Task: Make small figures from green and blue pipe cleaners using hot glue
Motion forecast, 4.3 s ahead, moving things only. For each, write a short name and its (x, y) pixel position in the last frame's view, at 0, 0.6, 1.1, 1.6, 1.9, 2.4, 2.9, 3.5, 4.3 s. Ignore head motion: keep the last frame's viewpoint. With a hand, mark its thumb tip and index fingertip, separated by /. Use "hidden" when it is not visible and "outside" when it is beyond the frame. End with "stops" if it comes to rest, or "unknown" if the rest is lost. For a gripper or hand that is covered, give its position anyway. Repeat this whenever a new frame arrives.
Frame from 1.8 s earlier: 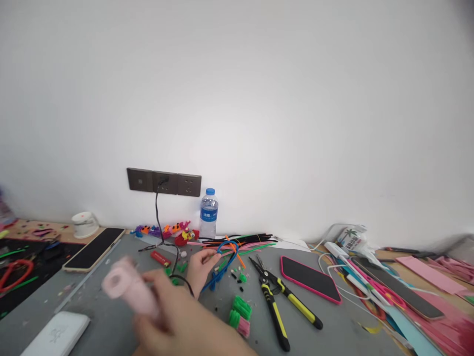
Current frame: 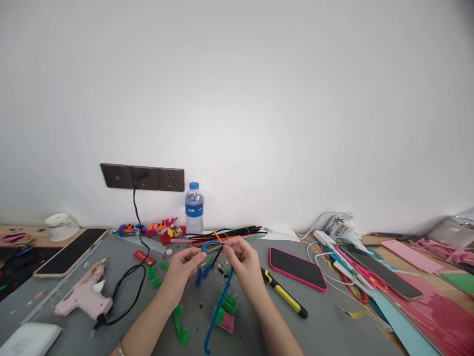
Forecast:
long blue pipe cleaner: (230, 275) (224, 282) (220, 286) (217, 289) (212, 288) (207, 286) (203, 286) (200, 287) (200, 289)
left hand: (208, 249)/(203, 261) (198, 244)/(196, 253) (196, 243)/(193, 254) (196, 243)/(191, 258) (196, 243)/(190, 259) (195, 244)/(189, 261) (197, 245)/(190, 261) (198, 246)/(193, 261) (201, 247)/(190, 266)
right hand: (225, 244)/(225, 248) (216, 252)/(220, 260) (209, 257)/(215, 265) (207, 261)/(213, 268) (207, 262)/(211, 266) (208, 265)/(209, 263) (208, 264)/(203, 249) (207, 261)/(203, 252) (209, 260)/(205, 256)

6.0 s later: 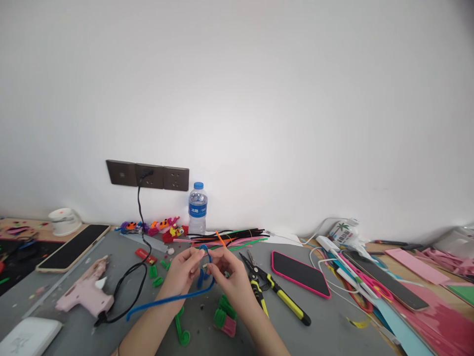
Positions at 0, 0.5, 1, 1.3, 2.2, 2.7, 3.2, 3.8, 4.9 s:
long blue pipe cleaner: (201, 292) (200, 292) (200, 292) (200, 292) (204, 293) (203, 294) (202, 296) (211, 281) (221, 284)
left hand: (203, 248)/(192, 266) (204, 248)/(192, 267) (204, 248)/(192, 267) (205, 249)/(193, 267) (202, 246)/(190, 265) (201, 246)/(189, 265) (203, 247)/(190, 265) (206, 248)/(204, 256) (210, 251)/(202, 265)
right hand: (209, 264)/(206, 258) (210, 265)/(207, 258) (210, 264)/(207, 258) (209, 264)/(206, 259) (211, 262)/(205, 257) (209, 263)/(203, 254) (208, 264)/(205, 256) (219, 253)/(213, 248) (224, 250)/(218, 251)

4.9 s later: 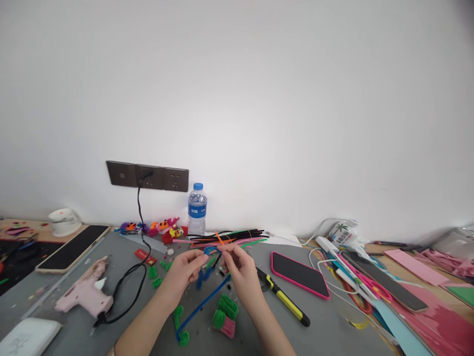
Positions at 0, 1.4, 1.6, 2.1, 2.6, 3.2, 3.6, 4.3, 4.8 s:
long blue pipe cleaner: (221, 285) (204, 292) stops
left hand: (210, 252)/(202, 266) (202, 250)/(191, 265) (202, 249)/(192, 265) stops
right hand: (224, 251)/(218, 251) (208, 264)/(206, 264) (208, 264)/(205, 264) (205, 266)/(203, 268) (204, 268)/(201, 268) (204, 271)/(200, 271) stops

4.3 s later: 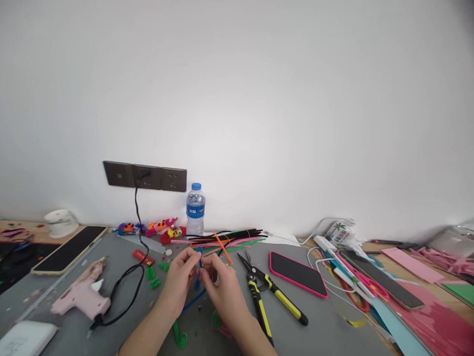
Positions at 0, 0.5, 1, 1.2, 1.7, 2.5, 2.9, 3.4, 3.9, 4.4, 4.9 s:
long blue pipe cleaner: (200, 295) (200, 295) (202, 293) (204, 294) (209, 290) (207, 288) (210, 284) (201, 247) (183, 259) (177, 260) (181, 246)
left hand: (202, 250)/(193, 266) (202, 251)/(193, 267) (201, 251)/(193, 267) (202, 252)/(194, 269) (210, 258)/(200, 271) (213, 263)/(204, 274) (208, 257)/(207, 267) (219, 267)/(221, 278) (213, 259)/(212, 264) (210, 260)/(208, 262) (208, 260)/(205, 260)
right hand: (203, 271)/(199, 272) (202, 272)/(197, 272) (204, 266)/(201, 270) (206, 262)/(203, 270) (212, 255)/(212, 262) (211, 261)/(213, 265) (217, 255)/(220, 261) (229, 245)/(229, 251) (217, 252)/(217, 265) (213, 256)/(214, 269) (212, 256)/(214, 270)

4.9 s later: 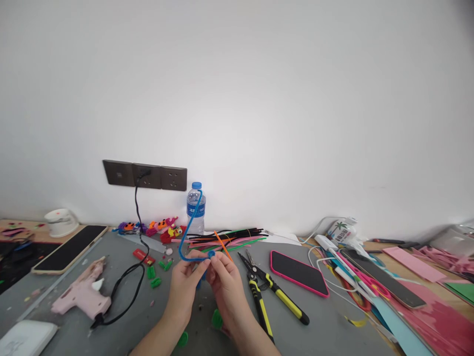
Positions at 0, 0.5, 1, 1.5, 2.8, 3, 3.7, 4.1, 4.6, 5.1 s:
long blue pipe cleaner: (181, 245) (185, 239) (185, 238) (184, 237) (199, 238) (214, 247) (227, 253) (222, 256) (224, 261) (225, 264)
left hand: (208, 259)/(206, 259) (208, 257)/(207, 263) (209, 255)/(206, 258) (208, 255)/(205, 259) (216, 261)/(213, 270) (223, 276)/(220, 281) (225, 287)/(221, 292) (221, 288)/(217, 296) (223, 297)/(219, 303) (223, 303)/(217, 307)
right hand: (213, 256)/(214, 269) (212, 255)/(212, 266) (210, 256)/(211, 265) (210, 257)/(211, 264) (235, 245)/(229, 248) (234, 247)/(229, 252) (227, 254)/(223, 257) (224, 281)/(227, 286) (224, 295)/(224, 299) (229, 302)/(225, 308)

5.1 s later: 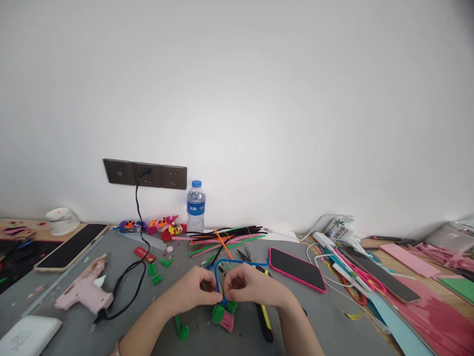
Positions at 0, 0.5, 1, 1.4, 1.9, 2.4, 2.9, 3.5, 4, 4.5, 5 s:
pink hot glue gun: (85, 291) (85, 291) (85, 291) (85, 291) (85, 291) (85, 291) (85, 291) (77, 282) (201, 234) (235, 254) (240, 258)
long blue pipe cleaner: (225, 261) (228, 248) (229, 233) (229, 235) (229, 237) (222, 232) (217, 230) (212, 224) (238, 240) (210, 219) (216, 225)
left hand: (223, 298)/(217, 302) (222, 274)/(220, 277) (218, 261)/(217, 268) (217, 262)/(214, 268) (216, 263)/(212, 270) (208, 256)/(206, 264) (201, 254)/(202, 259) (197, 249)/(196, 252) (197, 240)/(197, 237) (195, 241)/(195, 244) (199, 247)/(199, 251)
right hand: (229, 297)/(225, 303) (227, 279)/(228, 285) (222, 259)/(226, 266) (219, 261)/(222, 267) (217, 263)/(221, 269) (235, 251)/(233, 269) outside/(58, 340) (86, 318)/(102, 264) (190, 246)/(173, 236) (236, 257)/(223, 261) (238, 259)/(230, 274)

